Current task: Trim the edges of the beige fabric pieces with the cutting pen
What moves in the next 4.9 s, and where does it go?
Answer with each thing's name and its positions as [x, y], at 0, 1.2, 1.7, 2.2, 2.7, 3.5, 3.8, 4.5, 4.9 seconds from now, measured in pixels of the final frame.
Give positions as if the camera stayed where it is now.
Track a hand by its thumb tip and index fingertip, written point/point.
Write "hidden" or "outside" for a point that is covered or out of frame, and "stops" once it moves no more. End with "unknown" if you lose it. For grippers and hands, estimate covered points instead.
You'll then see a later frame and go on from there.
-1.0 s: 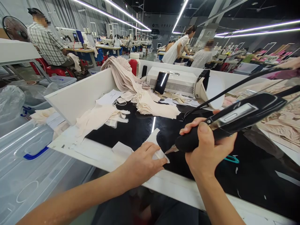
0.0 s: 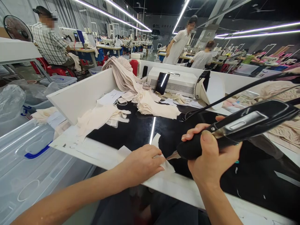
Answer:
black electric cutting pen: [237, 128] [219, 118] [225, 121] [235, 124] [243, 123] [231, 115] [221, 114] [224, 111] outside
beige fabric piece: [161, 163] [159, 166] [165, 170] [148, 171] [145, 171] [146, 170] [145, 171] [157, 162] [148, 166]
left hand: [165, 169]/[162, 163] [160, 168]/[164, 161] [165, 180]/[167, 160] [156, 149]/[161, 151] [152, 158]/[157, 155] [153, 159]/[157, 154] [152, 158]/[158, 154] [156, 151]/[158, 144] [159, 145]/[157, 147]
right hand: [198, 126]/[218, 121] [191, 116]/[208, 116] [193, 121]/[209, 118] [196, 123]/[213, 118] [194, 125]/[204, 126] [184, 118]/[197, 122] [181, 117]/[193, 120] [184, 114]/[193, 116] [202, 131]/[196, 129]

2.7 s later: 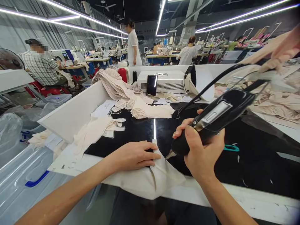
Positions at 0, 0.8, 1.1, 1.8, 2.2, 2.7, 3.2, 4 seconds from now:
black electric cutting pen: [214, 120] [205, 112] [198, 113] [204, 107] [266, 83] stops
beige fabric piece: [150, 178] [150, 177] [149, 178] [161, 165] [151, 172] [167, 151] [158, 140] [151, 110]
left hand: [155, 163]/[160, 158] [155, 163]/[159, 157] [154, 163]/[160, 157] [157, 154]/[159, 147] [159, 148]/[158, 150] [146, 123]/[148, 126] [147, 115]/[146, 124] [140, 102]/[136, 100]
right hand: [183, 124]/[194, 123] [174, 118]/[187, 119] [171, 117]/[183, 118] [174, 114]/[185, 114] [194, 127]/[190, 125] unknown

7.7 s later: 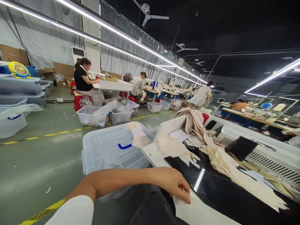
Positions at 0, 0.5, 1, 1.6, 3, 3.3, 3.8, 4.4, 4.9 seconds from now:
beige fabric piece: [199, 211] outside [247, 196] outside [196, 201] [196, 201] stops
left hand: [191, 210]/[184, 202] [183, 186]/[176, 185] [199, 164]/[192, 167] outside outside outside outside outside outside

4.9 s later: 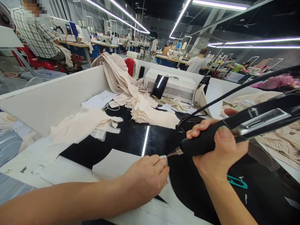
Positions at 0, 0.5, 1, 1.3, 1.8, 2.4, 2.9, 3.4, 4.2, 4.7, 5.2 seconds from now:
black electric cutting pen: [245, 126] [244, 126] [245, 126] [242, 127] [244, 126] outside [295, 160] outside [288, 156] [299, 164] outside
beige fabric piece: [123, 166] [124, 166] [123, 166] [122, 166] [122, 166] [125, 155] [125, 157] [125, 156] [125, 156] stops
left hand: [167, 174]/[164, 168] [167, 175]/[165, 168] [167, 174]/[164, 167] [164, 174]/[165, 167] [164, 172]/[162, 170] [168, 176]/[169, 173] [171, 191]/[172, 178] [172, 192]/[171, 178] [174, 191]/[172, 178] [172, 190]/[172, 178] [166, 170]/[165, 174]
right hand: [212, 122]/[220, 123] [207, 123]/[218, 123] [207, 123]/[218, 122] [206, 124]/[214, 122] [206, 124]/[217, 121] [251, 154]/[271, 151] [241, 154]/[253, 148] [251, 155]/[258, 151] [240, 152]/[249, 148] [241, 158]/[254, 154] [245, 161]/[265, 150]

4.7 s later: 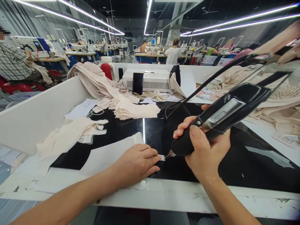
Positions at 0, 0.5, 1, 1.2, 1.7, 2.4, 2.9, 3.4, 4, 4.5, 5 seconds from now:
black electric cutting pen: [221, 117] [224, 119] [218, 115] [205, 113] [212, 114] [211, 117] [220, 118] [213, 118] [211, 106] [196, 108] [191, 108]
beige fabric piece: [116, 153] [117, 151] [117, 152] [117, 152] [118, 153] [118, 153] [117, 152] [114, 151] [138, 169] stops
left hand: [161, 169]/[160, 160] [153, 155]/[154, 159] [153, 157]/[152, 161] [154, 157]/[153, 161] [153, 157]/[153, 162] [154, 157]/[154, 160] [154, 156]/[153, 161] [150, 150]/[153, 153] [143, 157]/[142, 160] [155, 156]/[157, 145] [153, 158]/[155, 148]
right hand: [186, 124]/[198, 119] [189, 125]/[204, 114] [184, 120]/[200, 113] [177, 118]/[191, 113] [180, 118]/[194, 113] [179, 122]/[193, 112] [184, 123]/[202, 110] [181, 123]/[192, 119] [186, 109]/[197, 111] [176, 109]/[186, 109] [170, 110]/[181, 109]

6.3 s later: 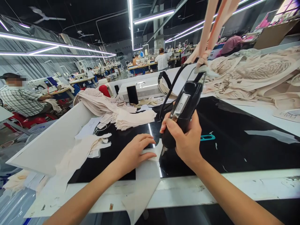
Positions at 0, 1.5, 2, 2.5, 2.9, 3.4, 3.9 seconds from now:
black electric cutting pen: [183, 109] [193, 122] [186, 114] [167, 104] [167, 105] [172, 107] [182, 107]
beige fabric piece: [146, 176] [151, 166] [154, 166] stops
left hand: [154, 155]/[155, 147] [145, 152]/[155, 150] [148, 154]/[156, 151] [149, 155]/[157, 151] [149, 155]/[157, 151] [148, 155]/[157, 152] [156, 158]/[159, 158]
right hand: [162, 118]/[171, 113] [170, 129]/[182, 115] [166, 117]/[178, 105] [151, 111]/[163, 107] [152, 112]/[163, 107] [154, 115]/[166, 108] [162, 115]/[174, 107]

